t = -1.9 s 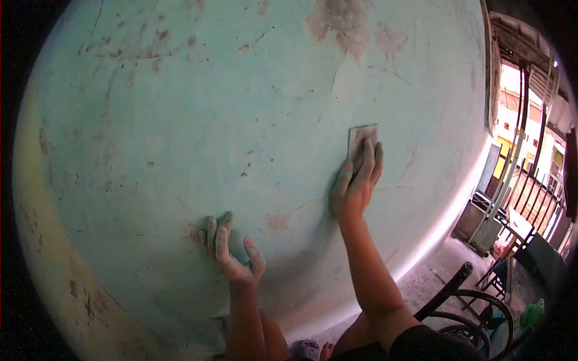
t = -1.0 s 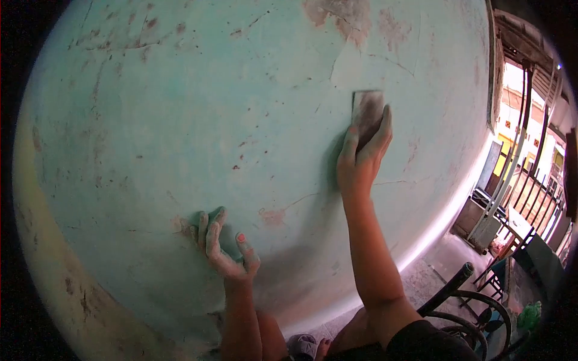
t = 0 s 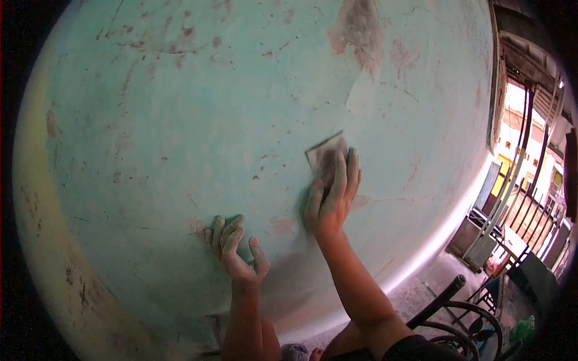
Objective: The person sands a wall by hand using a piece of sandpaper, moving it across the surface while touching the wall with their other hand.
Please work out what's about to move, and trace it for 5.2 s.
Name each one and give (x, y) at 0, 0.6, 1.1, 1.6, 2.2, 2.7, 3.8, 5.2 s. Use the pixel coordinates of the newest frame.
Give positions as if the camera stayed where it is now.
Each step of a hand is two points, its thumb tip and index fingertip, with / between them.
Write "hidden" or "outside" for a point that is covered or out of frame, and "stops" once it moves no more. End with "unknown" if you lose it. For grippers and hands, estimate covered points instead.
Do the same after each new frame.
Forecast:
worn gray-brown sandpaper: (329, 160) (323, 165) (367, 138) (375, 124) (308, 185) (334, 188) (346, 193) (385, 192)
left hand: (249, 240)/(239, 231) (252, 243)/(234, 229) (260, 248)/(237, 231) (265, 238)/(239, 225) (262, 242)/(241, 228) (260, 242)/(244, 231) (264, 248)/(239, 232) (261, 242)/(224, 226)
right hand: (323, 180)/(346, 151) (315, 194)/(341, 152) (352, 165)/(370, 142) (354, 149)/(374, 127) (315, 204)/(323, 185) (320, 214)/(335, 194) (342, 215)/(356, 196) (367, 203)/(395, 191)

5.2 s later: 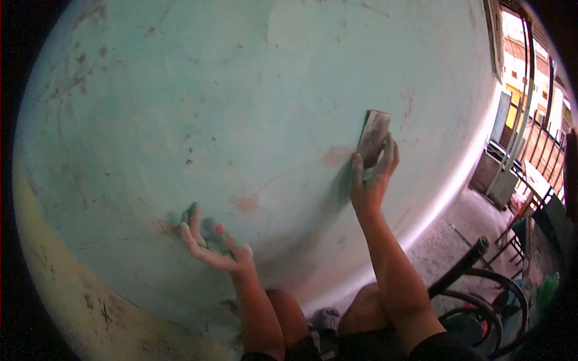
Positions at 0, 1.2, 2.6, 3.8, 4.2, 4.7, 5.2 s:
worn gray-brown sandpaper: (373, 138) (355, 175) (320, 205) (293, 231) (305, 235) (306, 223) (310, 218)
left hand: (222, 229)/(179, 222) (230, 231)/(199, 222) (315, 230)/(308, 218) (255, 234)/(286, 202) (278, 233)/(302, 205) (281, 228)/(288, 210) (285, 227)/(284, 217)
right hand: (354, 155)/(385, 135) (339, 197)/(362, 170) (312, 218)/(345, 178) (306, 269)/(324, 213) (306, 276)/(319, 209) (301, 265)/(331, 198) (317, 229)/(343, 179)

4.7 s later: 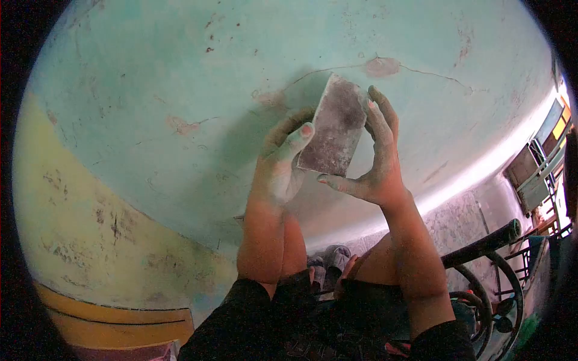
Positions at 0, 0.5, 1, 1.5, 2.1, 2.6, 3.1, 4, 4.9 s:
worn gray-brown sandpaper: (335, 125) (341, 124) (335, 131) (321, 129) (288, 104) (308, 36) (345, 11) (359, 10) (306, 26)
left hand: (305, 124)/(318, 110) (310, 128)/(312, 119) (311, 148)/(301, 118) (305, 152)/(266, 97) (254, 147)/(222, 102) (218, 121)/(196, 108) (249, 112)/(199, 99) (271, 110)/(226, 83) (276, 110)/(229, 81)
right hand: (321, 178)/(368, 98) (346, 139)/(385, 91) (349, 144)/(382, 99) (313, 186)/(319, 132) (291, 155)/(258, 103) (284, 77)/(299, 19) (319, 40)/outside (322, 34)/outside (291, 53)/outside

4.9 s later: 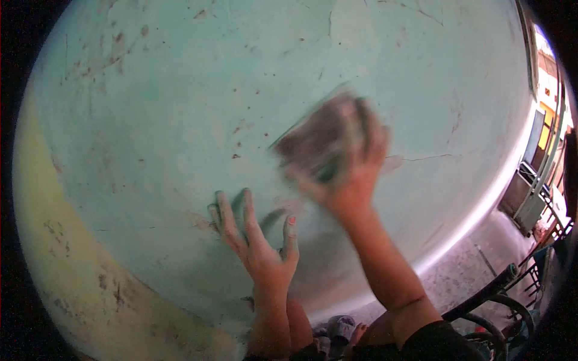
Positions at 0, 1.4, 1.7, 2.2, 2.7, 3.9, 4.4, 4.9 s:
worn gray-brown sandpaper: (318, 137) (374, 113) (411, 113) (405, 114) (325, 143) (366, 126) (365, 126) (361, 124)
left hand: (287, 220)/(241, 192) (316, 226)/(270, 187) unknown
right hand: (301, 161)/(353, 105) (339, 130)/(399, 90) (374, 117)/(432, 93) (374, 128)/(426, 97) (308, 176)/(359, 114) (332, 145)/(400, 106) (333, 147)/(395, 105) (327, 150)/(383, 107)

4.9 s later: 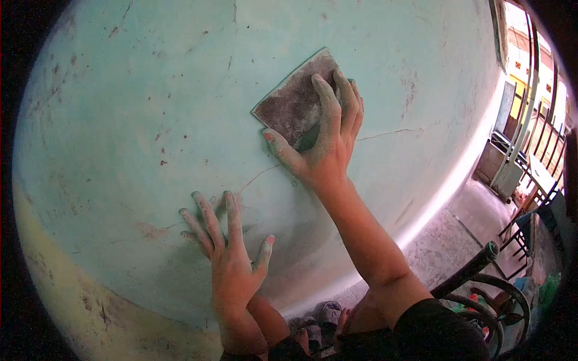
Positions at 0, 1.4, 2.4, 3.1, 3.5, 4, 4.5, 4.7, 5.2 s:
left hand: (270, 238)/(229, 195) (272, 236)/(228, 192) (278, 235)/(231, 192) (251, 226)/(204, 195) (230, 222)/(189, 194) (234, 224)/(189, 194) (239, 223)/(190, 193) unknown
right hand: (268, 132)/(320, 79) (268, 129)/(313, 76) (268, 128)/(313, 79) (268, 129)/(312, 78) (264, 131)/(307, 82) (266, 133)/(309, 82) (267, 136)/(324, 80) (268, 136)/(312, 79) (266, 137)/(311, 79)

